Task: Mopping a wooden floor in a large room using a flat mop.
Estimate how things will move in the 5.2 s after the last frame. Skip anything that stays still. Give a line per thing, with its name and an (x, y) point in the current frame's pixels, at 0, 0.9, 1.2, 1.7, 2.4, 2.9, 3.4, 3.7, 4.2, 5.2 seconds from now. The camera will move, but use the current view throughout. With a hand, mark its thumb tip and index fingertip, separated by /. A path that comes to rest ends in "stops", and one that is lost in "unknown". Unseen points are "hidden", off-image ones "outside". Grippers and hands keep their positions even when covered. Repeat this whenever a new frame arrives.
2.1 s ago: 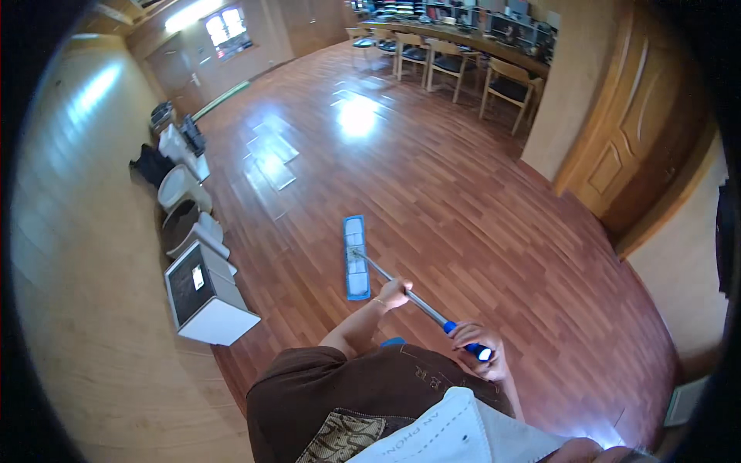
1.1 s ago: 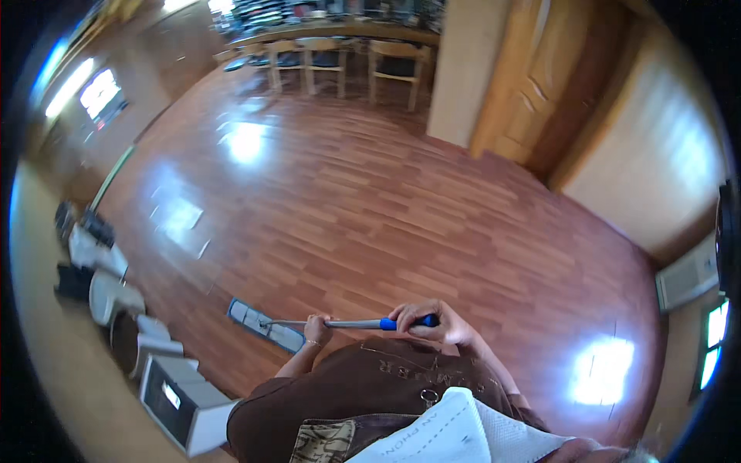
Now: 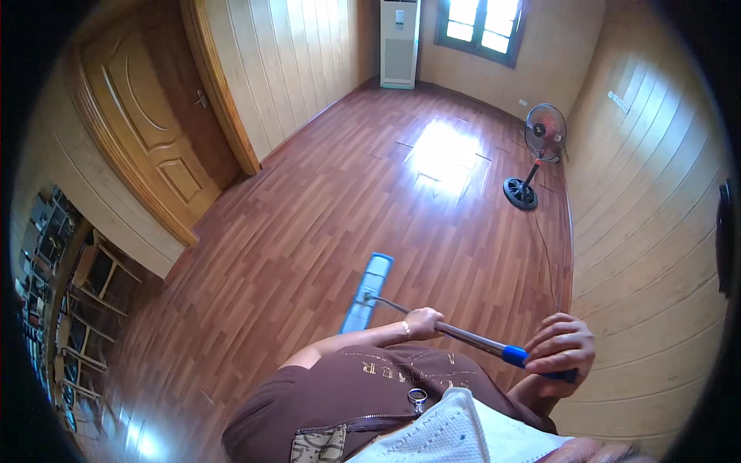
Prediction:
blue flat mop with metal handle: (403, 309) (296, 322) (267, 341) (295, 338) (446, 280) (447, 266) (396, 225) (359, 215) (334, 201) (409, 180)
left hand: (441, 335)/(436, 327) (331, 322)/(323, 326) (296, 336)/(291, 339) (325, 334)/(319, 336) (463, 327)/(459, 320) (469, 326)/(467, 320) (427, 266)/(420, 262) (388, 252)/(379, 252) (250, 261)/(235, 228) (359, 188)/(351, 176)
right hand: (536, 395)/(529, 369) (389, 376)/(379, 361) (343, 371)/(345, 364) (395, 326)/(394, 325) (533, 411)/(534, 393) (552, 378)/(552, 378) (477, 289)/(475, 272) (426, 242)/(415, 232) (314, 266)/(309, 257) (387, 229)/(387, 226)

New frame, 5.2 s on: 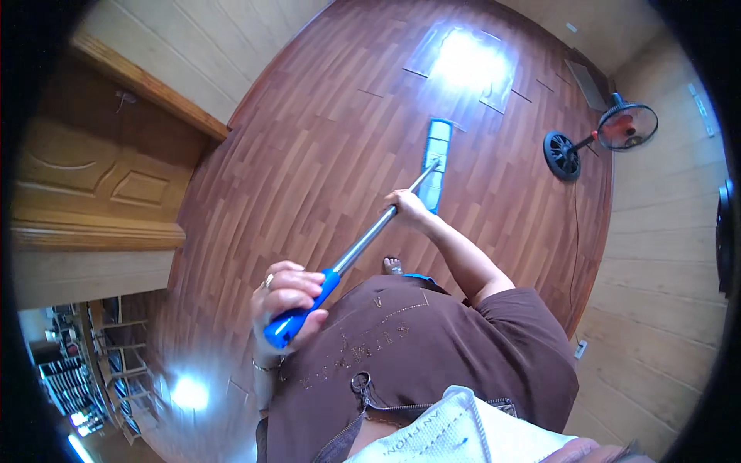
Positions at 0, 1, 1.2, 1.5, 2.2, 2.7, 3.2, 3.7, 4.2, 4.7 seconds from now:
blue flat mop with metal handle: (415, 186) (435, 216) (412, 196) (362, 212) (311, 359) (311, 349) (314, 262) (379, 188) (407, 206) (364, 160)
left hand: (329, 314)/(312, 306) (385, 285)/(379, 266) (384, 279)/(370, 257) (364, 312)/(345, 302) outside (461, 461)/outside (363, 382)/(342, 382) (354, 276)/(347, 259) (355, 271)/(355, 257) (321, 223)/(313, 214)
right hand: (389, 217)/(389, 214) (439, 210)/(437, 201) (418, 190)/(414, 182) (368, 203)/(364, 199) (348, 368)/(341, 366) (349, 358)/(345, 358) (325, 253)/(319, 249) (393, 174)/(389, 172) (410, 196)/(418, 194) (376, 160)/(379, 157)

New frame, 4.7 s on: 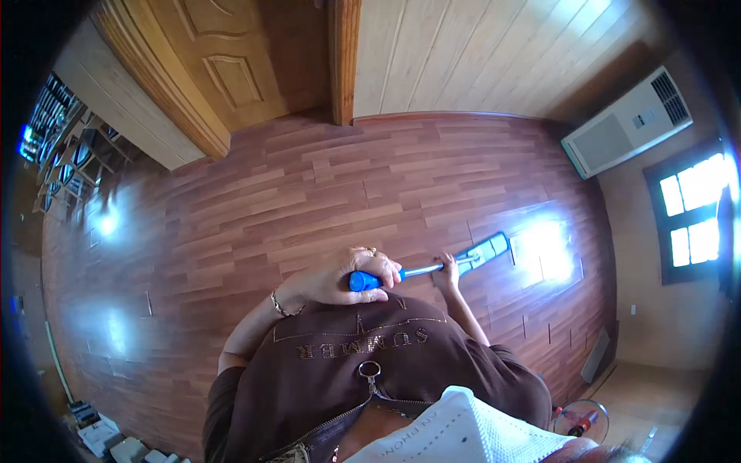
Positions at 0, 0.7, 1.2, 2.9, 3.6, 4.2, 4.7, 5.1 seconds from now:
blue flat mop with metal handle: (435, 267) (347, 245) (277, 317) (339, 249) (327, 239) (303, 243) (270, 344) (283, 391)
left hand: (385, 301)/(389, 290) (339, 348)/(328, 343) (420, 451)/(382, 451) (376, 351)/(364, 353) (391, 237)/(382, 231) (358, 223)/(352, 222) (299, 304)/(295, 303) (299, 357)/(293, 357)
right hand: (431, 263)/(434, 263) (342, 240)/(347, 237) (301, 348)/(295, 343) (329, 247)/(337, 240) (464, 299)/(449, 262) (483, 276)/(476, 248) (416, 314)/(394, 304) (351, 334)/(343, 339)

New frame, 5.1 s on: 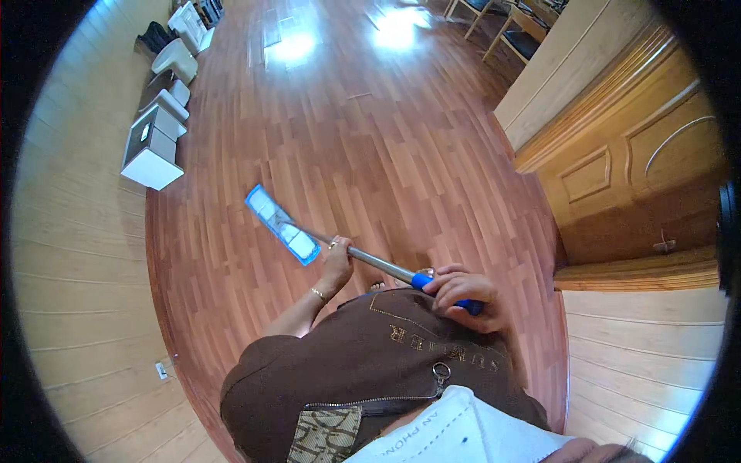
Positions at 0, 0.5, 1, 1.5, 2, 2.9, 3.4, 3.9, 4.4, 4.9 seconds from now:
blue flat mop with metal handle: (329, 241) (387, 214) (486, 222) (503, 238) (487, 173) (374, 123) (340, 143) (409, 171) (450, 242) (413, 225)
left hand: (349, 252)/(349, 245) (400, 234)/(401, 230) (483, 270)/(483, 265) (491, 304)/(492, 296) (486, 223)/(485, 220) (381, 155)/(381, 152) (357, 176)/(354, 174) (415, 217)/(412, 212) (443, 303)/(443, 297) (428, 292)/(425, 281)
right hand: (448, 315)/(443, 309) (525, 287)/(526, 278) (541, 387)/(557, 365) (533, 409)/(551, 398) (530, 260)/(534, 263) (430, 182)/(432, 182) (425, 201)/(428, 199) (441, 296)/(450, 287) (417, 441)/(450, 428) outside/(463, 446)

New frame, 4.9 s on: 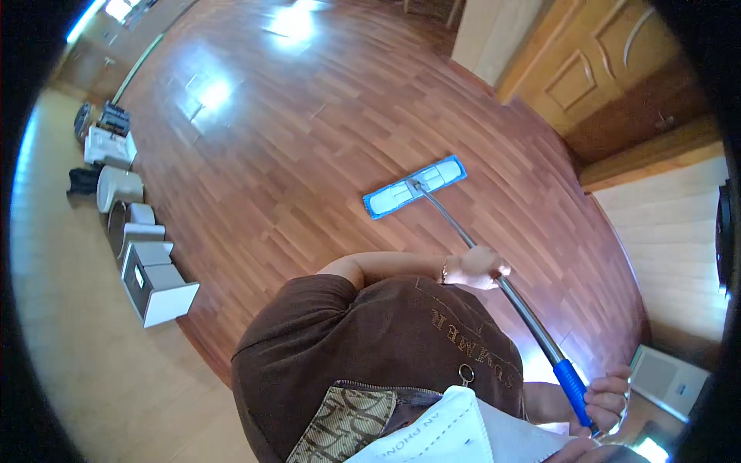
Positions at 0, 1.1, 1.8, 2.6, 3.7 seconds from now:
blue flat mop with metal handle: (470, 243) (286, 213) (339, 252) (424, 346) (283, 269)
left hand: (500, 281)/(493, 274) (314, 215)/(309, 220) (376, 252)/(365, 254) (441, 372)/(442, 367) (333, 253)/(324, 259)
right hand: (573, 437)/(589, 412) (362, 288)/(360, 282) (424, 378)/(425, 374) outside (341, 384)/(345, 376)

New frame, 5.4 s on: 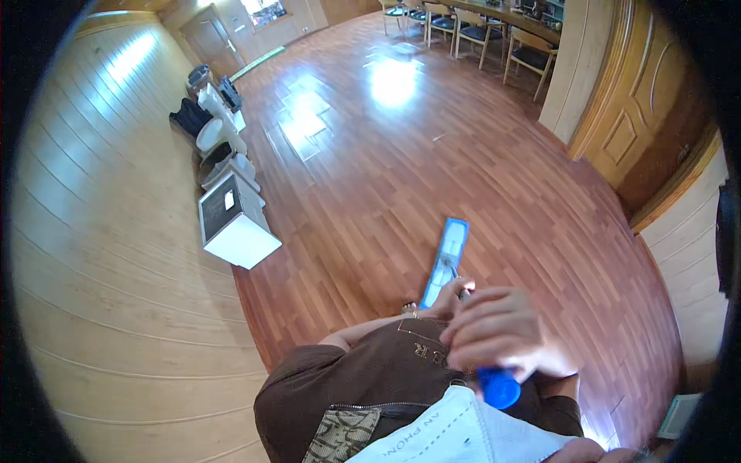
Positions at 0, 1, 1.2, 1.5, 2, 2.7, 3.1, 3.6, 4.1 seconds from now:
blue flat mop with metal handle: (461, 289) (421, 293) (425, 293) (468, 274) (500, 333) (433, 391) (469, 407) (528, 392) (521, 306)
left hand: (474, 285)/(472, 285) (326, 335)/(296, 299) (290, 295)/(273, 257) (339, 206)/(349, 178) (461, 217)/(489, 209) (492, 338)/(505, 344) (528, 341)/(539, 349) (493, 357)/(521, 354) (459, 359)/(473, 346)
right hand: (454, 394)/(455, 361) (413, 302)/(420, 297) (417, 304)/(418, 297) (449, 283)/(452, 279) (480, 334)/(482, 334) (421, 387)/(412, 391) (448, 399)/(444, 405) (512, 389)/(523, 390) (493, 300)/(503, 298)

